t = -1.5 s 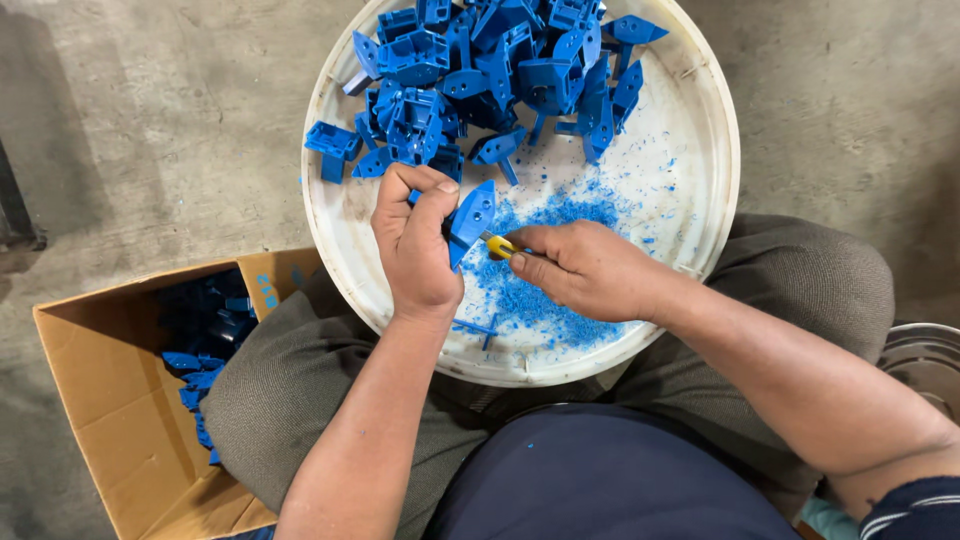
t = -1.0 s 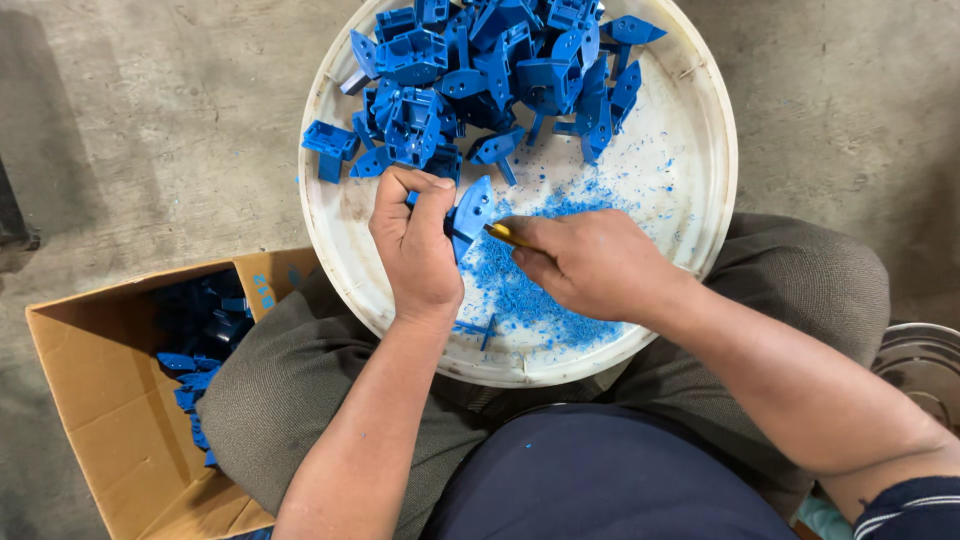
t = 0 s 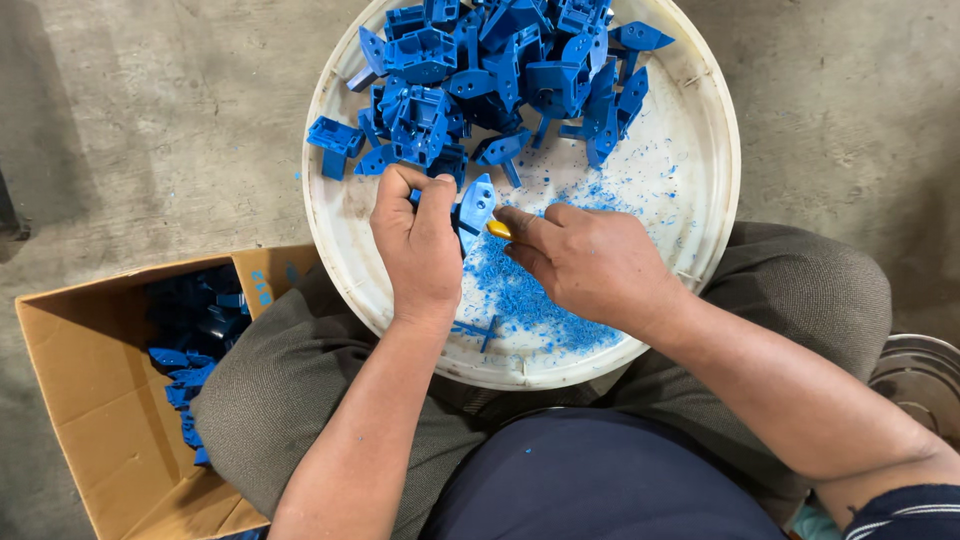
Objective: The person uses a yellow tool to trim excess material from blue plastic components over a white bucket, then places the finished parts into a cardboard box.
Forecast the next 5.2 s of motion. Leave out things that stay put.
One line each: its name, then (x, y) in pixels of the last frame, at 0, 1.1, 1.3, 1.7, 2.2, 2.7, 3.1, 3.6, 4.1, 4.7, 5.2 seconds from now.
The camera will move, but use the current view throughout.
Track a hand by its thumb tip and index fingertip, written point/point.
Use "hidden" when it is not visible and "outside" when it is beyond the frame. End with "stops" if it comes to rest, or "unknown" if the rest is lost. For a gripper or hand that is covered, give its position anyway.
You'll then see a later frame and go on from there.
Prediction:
blue plastic housing part: (474, 212) (494, 216) (488, 224) (491, 241) (481, 229) (480, 222) (481, 221) (476, 224) (483, 232) stops
yellow utility knife: (501, 229) (564, 192) (543, 230) (521, 249) (512, 243) (513, 228) (510, 213) (530, 226) stops
left hand: (443, 178)/(439, 203) (546, 256)/(506, 189) (536, 274)/(508, 195) (525, 287)/(517, 214) (532, 265)/(509, 208) (539, 249)/(507, 206) (547, 236)/(489, 190) (540, 266)/(494, 189) (544, 275)/(509, 204) stops
right hand: (507, 253)/(501, 214) (541, 217)/(537, 211) (550, 239)/(541, 215) (536, 261)/(539, 239) (538, 254)/(528, 225) (540, 241)/(525, 211) (540, 234)/(520, 198) (542, 236)/(533, 218) (539, 247)/(535, 222) stops

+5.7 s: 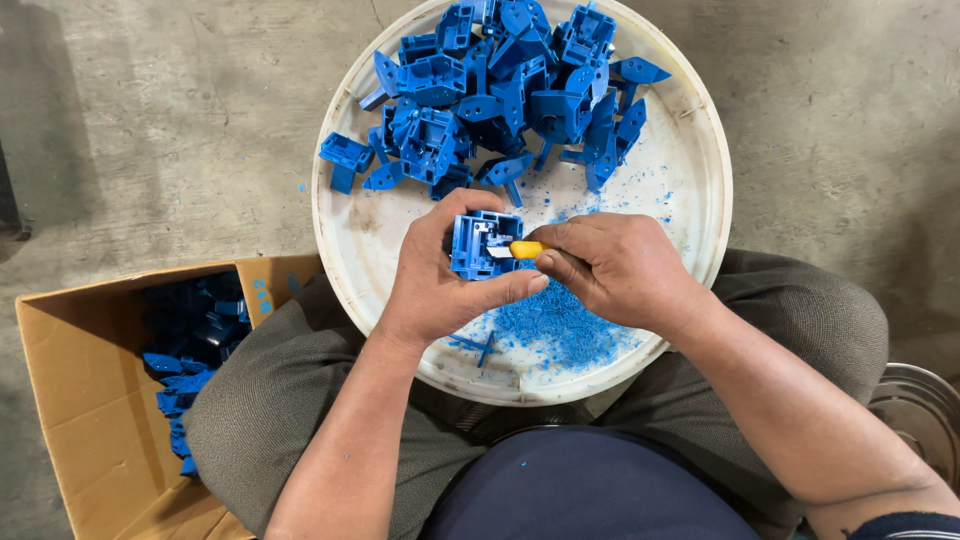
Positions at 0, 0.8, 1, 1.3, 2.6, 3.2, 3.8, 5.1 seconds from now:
yellow utility knife: (526, 249) (527, 249) (525, 250) (525, 247) (525, 241) (513, 232) (516, 236) (526, 236)
left hand: (541, 287)/(510, 221) (540, 287)/(510, 221) (540, 288)/(510, 222) (541, 278)/(507, 223) (518, 264)/(502, 219) (543, 259)/(495, 217) (551, 260)/(499, 213) (539, 266)/(498, 206)
right hand: (539, 263)/(534, 239) (538, 263)/(533, 241) (538, 262)/(532, 239) (538, 258)/(532, 236) (538, 244)/(545, 244) (549, 250)/(520, 214) (532, 237)/(532, 244) (542, 251)/(529, 225)

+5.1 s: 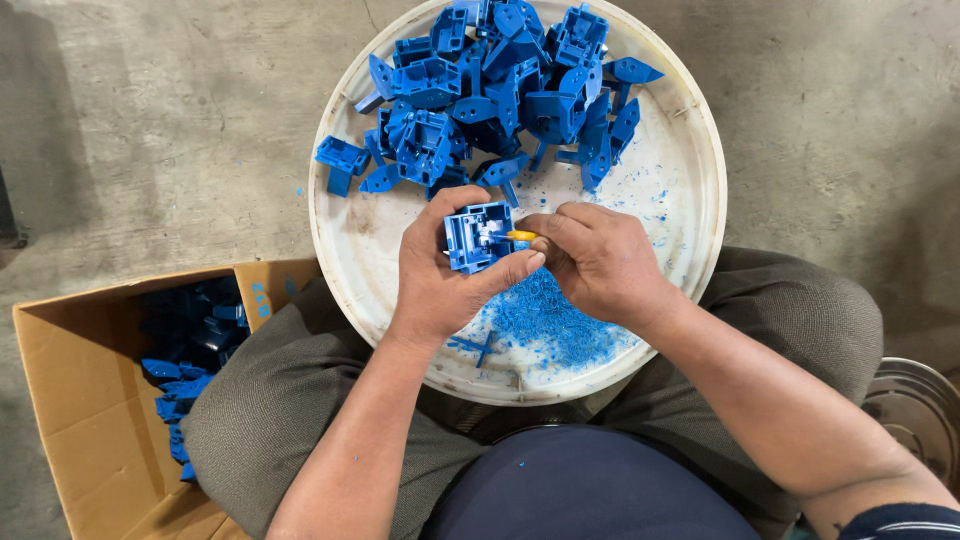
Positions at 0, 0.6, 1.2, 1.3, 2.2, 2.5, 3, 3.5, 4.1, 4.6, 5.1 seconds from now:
blue plastic housing part: (478, 237) (478, 239) (484, 249) (483, 246) (487, 251) (486, 250) (479, 244) (484, 245) (487, 243) (476, 230) (460, 256)
yellow utility knife: (522, 235) (516, 238) (519, 248) (526, 245) (524, 255) (519, 254) (511, 242) (514, 251) (513, 241) (540, 213) (558, 206)
left hand: (535, 265)/(494, 206) (535, 264)/(493, 207) (526, 287)/(508, 220) (525, 287)/(507, 219) (529, 301)/(514, 227) (530, 292)/(511, 224) (527, 266)/(499, 215) (529, 279)/(505, 217) (540, 266)/(501, 214) (535, 270)/(486, 195) (503, 283)/(455, 230)
right hand: (538, 251)/(525, 225) (541, 255)/(520, 227) (529, 256)/(523, 244) (536, 254)/(528, 238) (531, 275)/(530, 243) (528, 268)/(526, 240) (530, 258)/(521, 231) (527, 259)/(523, 245) (528, 245)/(525, 239) (553, 214)/(535, 232) (574, 218)/(555, 205)

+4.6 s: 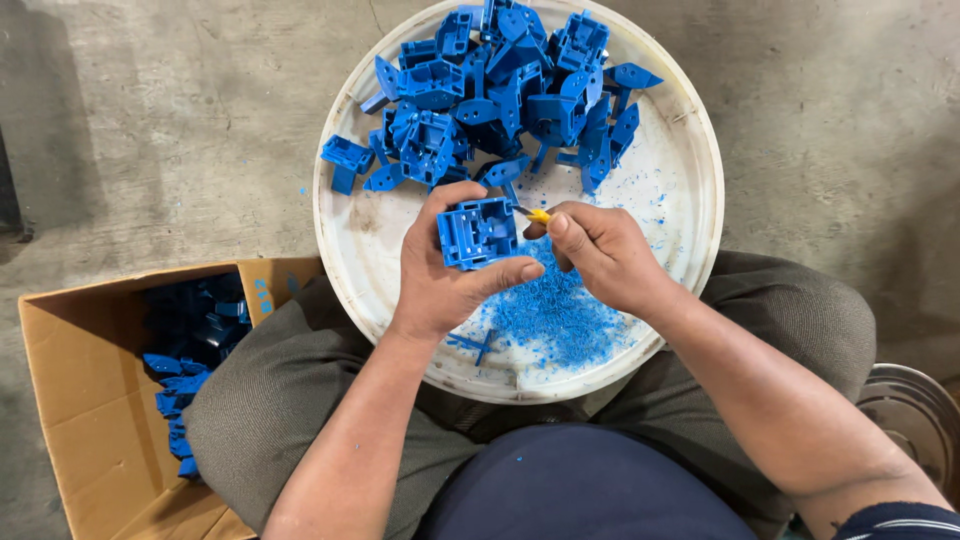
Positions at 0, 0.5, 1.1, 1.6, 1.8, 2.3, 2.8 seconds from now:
blue plastic housing part: (477, 233) (461, 259) (528, 356) (523, 347) (495, 335) (477, 330) (482, 333)
yellow utility knife: (540, 218) (558, 211) (576, 361) (589, 318) (555, 310) (540, 314) (528, 329)
left hand: (535, 273)/(488, 199) (503, 286)/(457, 233) (532, 360)/(526, 317) (517, 385)/(504, 297) (496, 328)/(497, 302) (494, 332)/(478, 312) (498, 331)/(485, 315)
right hand: (553, 219)/(535, 236) (573, 223)/(555, 210) (557, 382)/(566, 337) (574, 341)/(568, 340) (562, 329)/(542, 321) (544, 321)/(536, 305) (533, 340)/(530, 332)

